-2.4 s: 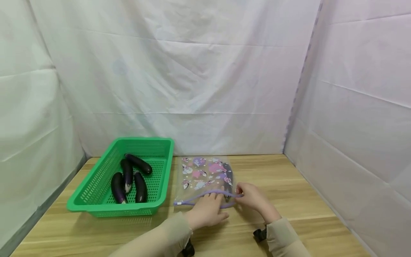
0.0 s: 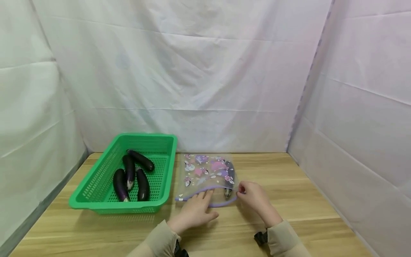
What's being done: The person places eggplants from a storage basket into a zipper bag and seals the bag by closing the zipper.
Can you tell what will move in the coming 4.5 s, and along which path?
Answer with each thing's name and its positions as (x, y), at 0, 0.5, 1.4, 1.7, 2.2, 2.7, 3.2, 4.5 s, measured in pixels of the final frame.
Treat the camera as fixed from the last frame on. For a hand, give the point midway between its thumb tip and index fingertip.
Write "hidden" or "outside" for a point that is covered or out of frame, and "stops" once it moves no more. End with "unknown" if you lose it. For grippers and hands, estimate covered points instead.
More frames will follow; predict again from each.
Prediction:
left hand: (216, 202) (224, 206) (234, 204) (230, 213) (223, 220) (205, 211) (194, 193) (181, 178)

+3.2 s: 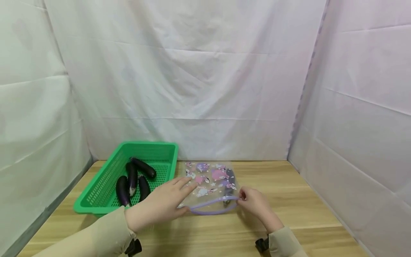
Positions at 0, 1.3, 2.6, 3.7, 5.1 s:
left hand: (194, 198) (182, 184) (177, 178) (167, 168) (162, 161)

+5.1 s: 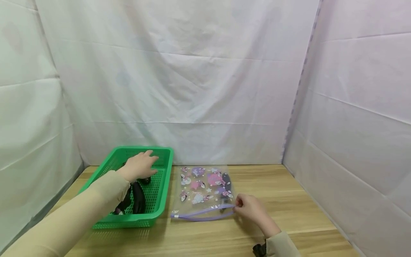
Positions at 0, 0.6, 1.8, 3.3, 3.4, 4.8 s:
left hand: (156, 166) (156, 166) (146, 170) (146, 176) (147, 176) (150, 180)

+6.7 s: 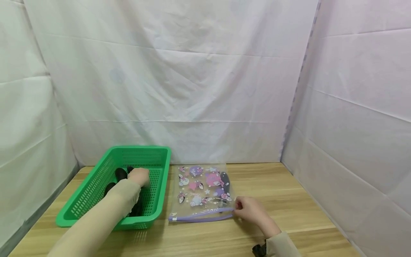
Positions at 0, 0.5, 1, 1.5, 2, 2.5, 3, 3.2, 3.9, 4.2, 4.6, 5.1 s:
dark purple eggplant: (137, 176) hidden hidden hidden hidden hidden hidden hidden (127, 166) (129, 165) (130, 163) (132, 159)
left hand: (145, 184) (141, 181) (138, 179) (135, 176) (134, 176) (132, 177) (131, 176) (132, 175) (133, 171) (136, 164) (137, 162) (138, 158)

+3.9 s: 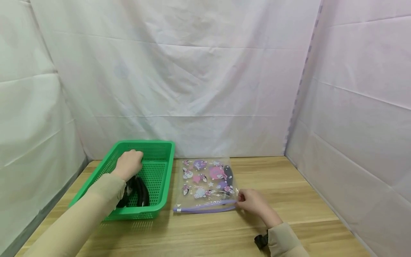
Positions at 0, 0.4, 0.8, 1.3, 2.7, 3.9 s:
dark purple eggplant: (132, 160) (134, 158) (135, 156) (137, 153) (152, 147) (176, 152)
left hand: (138, 164) (141, 157) (142, 156) (143, 152) (156, 148) (178, 157)

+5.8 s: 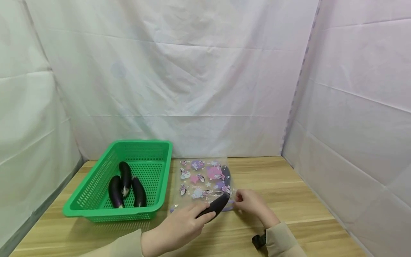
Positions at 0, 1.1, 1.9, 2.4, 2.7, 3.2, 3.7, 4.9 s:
dark purple eggplant: (213, 208) (211, 216) (204, 214) (202, 213) (203, 211) (207, 209) (210, 207) (215, 204)
left hand: (208, 221) (207, 228) (200, 226) (198, 224) (199, 223) (203, 221) (207, 219) (212, 219)

